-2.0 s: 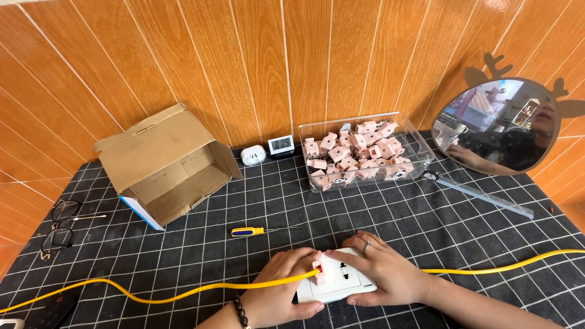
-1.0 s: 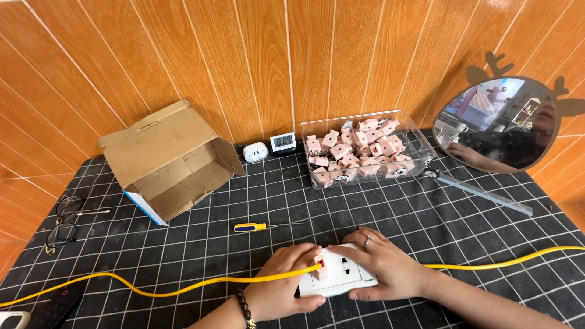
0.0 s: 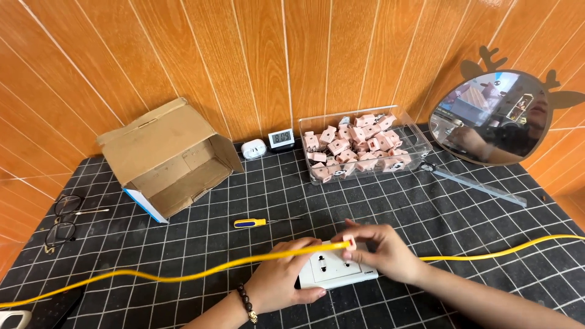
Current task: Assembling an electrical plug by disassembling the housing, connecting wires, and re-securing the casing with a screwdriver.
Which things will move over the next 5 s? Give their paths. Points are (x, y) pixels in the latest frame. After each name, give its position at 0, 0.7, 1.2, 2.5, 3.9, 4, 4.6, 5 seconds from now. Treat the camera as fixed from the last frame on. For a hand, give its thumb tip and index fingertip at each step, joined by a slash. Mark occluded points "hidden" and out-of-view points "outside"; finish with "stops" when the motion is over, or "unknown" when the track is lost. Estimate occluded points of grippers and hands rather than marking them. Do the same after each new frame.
pink electrical plug: (349, 244) (343, 255) stops
right hand: (342, 259)/(333, 242) (347, 281)/(338, 233) stops

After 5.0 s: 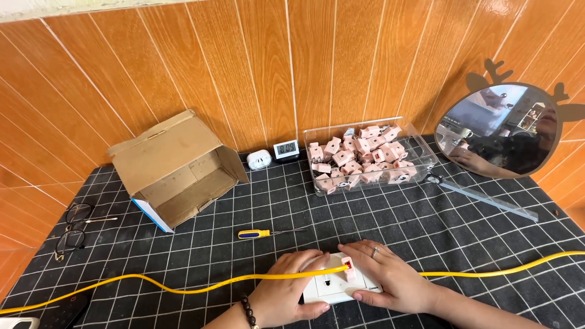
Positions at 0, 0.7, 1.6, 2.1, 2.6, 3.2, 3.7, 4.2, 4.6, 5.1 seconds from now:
right hand: (352, 296)/(340, 249) (351, 295)/(338, 255) (353, 297)/(345, 241) (543, 126)/(541, 104) unknown

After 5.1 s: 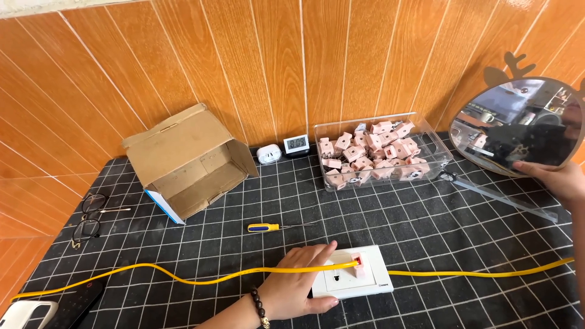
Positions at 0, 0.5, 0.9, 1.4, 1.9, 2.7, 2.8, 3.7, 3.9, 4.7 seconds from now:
right hand: (514, 162)/(523, 157) (456, 203)/(477, 160) (371, 303)/(362, 237) (370, 303)/(359, 241) (370, 302)/(359, 239) (370, 301)/(354, 249) stops

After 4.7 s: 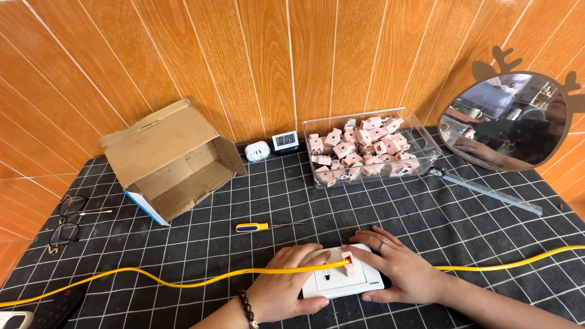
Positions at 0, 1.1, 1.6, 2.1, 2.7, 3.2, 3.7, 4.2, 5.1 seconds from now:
pink electrical plug: (348, 263) (348, 263) (348, 263) (348, 263) (349, 242) (310, 269) (315, 248) (324, 255) (351, 243)
yellow plug cable: (175, 285) (175, 285) (175, 285) (175, 285) (167, 286) (142, 285) (145, 263) (151, 266) (172, 272)
white power socket box: (342, 272) (342, 273) (342, 273) (341, 275) (340, 276) (335, 286) (402, 241) (455, 196) (460, 194)
left hand: (326, 300)/(329, 252) (327, 301)/(329, 253) (326, 300)/(329, 248) (326, 303)/(328, 255) (327, 303)/(330, 256) (310, 282)/(313, 261) (303, 260)/(313, 240) (300, 257)/(311, 250) (326, 306)/(330, 304)
right hand: (362, 299)/(346, 247) (363, 299)/(345, 247) (362, 299)/(345, 248) (361, 297)/(346, 246) (341, 259)/(331, 239) (318, 313)/(312, 250) (385, 257)/(389, 213) (428, 195)/(455, 172) (356, 232)/(337, 234)

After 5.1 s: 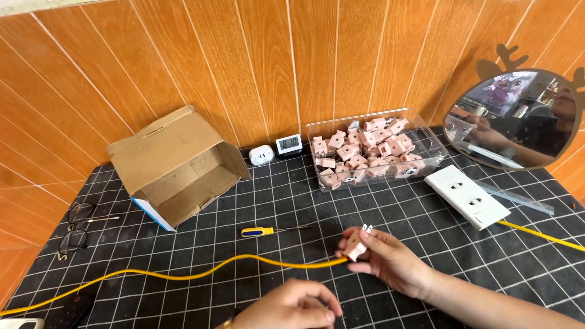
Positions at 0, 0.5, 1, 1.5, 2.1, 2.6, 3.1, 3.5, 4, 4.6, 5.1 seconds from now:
pink electrical plug: (356, 246) (364, 258) (355, 250) (354, 249) (351, 246) (353, 248) (350, 246) (352, 242) (353, 240) (353, 244) (351, 246)
yellow plug cable: (178, 278) (179, 291) (187, 277) (191, 278) (188, 279) (188, 279) (188, 277) (185, 276) (185, 278) stops
yellow and blue screwdriver: (269, 230) (270, 230) (288, 225) (316, 261) (312, 261) (314, 262) (310, 260) (309, 250) (307, 247) (301, 251) (299, 251)
left hand: (331, 310)/(336, 308) (254, 253)/(270, 232) (275, 234)/(278, 222) (314, 272)/(313, 259) (311, 271)/(314, 257) (316, 277)/(316, 267) (310, 273)/(315, 265) (302, 262)/(315, 241) (299, 256)/(313, 243) (298, 252)/(300, 247) (298, 253)/(302, 244)
right hand: (360, 235)/(342, 237) (368, 252)/(359, 247) (363, 242)/(341, 234) (364, 241)/(342, 233) (360, 247)/(343, 231) (362, 248)/(343, 232) (359, 253)/(345, 231) (361, 247)/(348, 228) stops

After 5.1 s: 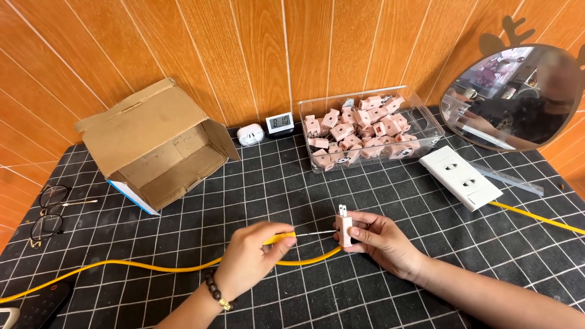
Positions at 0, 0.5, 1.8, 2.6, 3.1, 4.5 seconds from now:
pink electrical plug: (344, 229) (345, 226) (345, 227) (345, 226) (352, 229) (370, 219)
yellow and blue screwdriver: (291, 236) (293, 231) (293, 232) (296, 235) (294, 239) (304, 274)
left hand: (290, 239)/(294, 229) (291, 243)/(297, 227) (287, 238)/(297, 224) (293, 243)/(301, 229) (290, 238)/(290, 234) (310, 261)/(305, 256)
right hand: (353, 231)/(338, 214) (353, 230)/(341, 212) (353, 230)/(341, 212) (353, 227)/(340, 211) (352, 231)/(344, 221) (354, 222)/(351, 196)

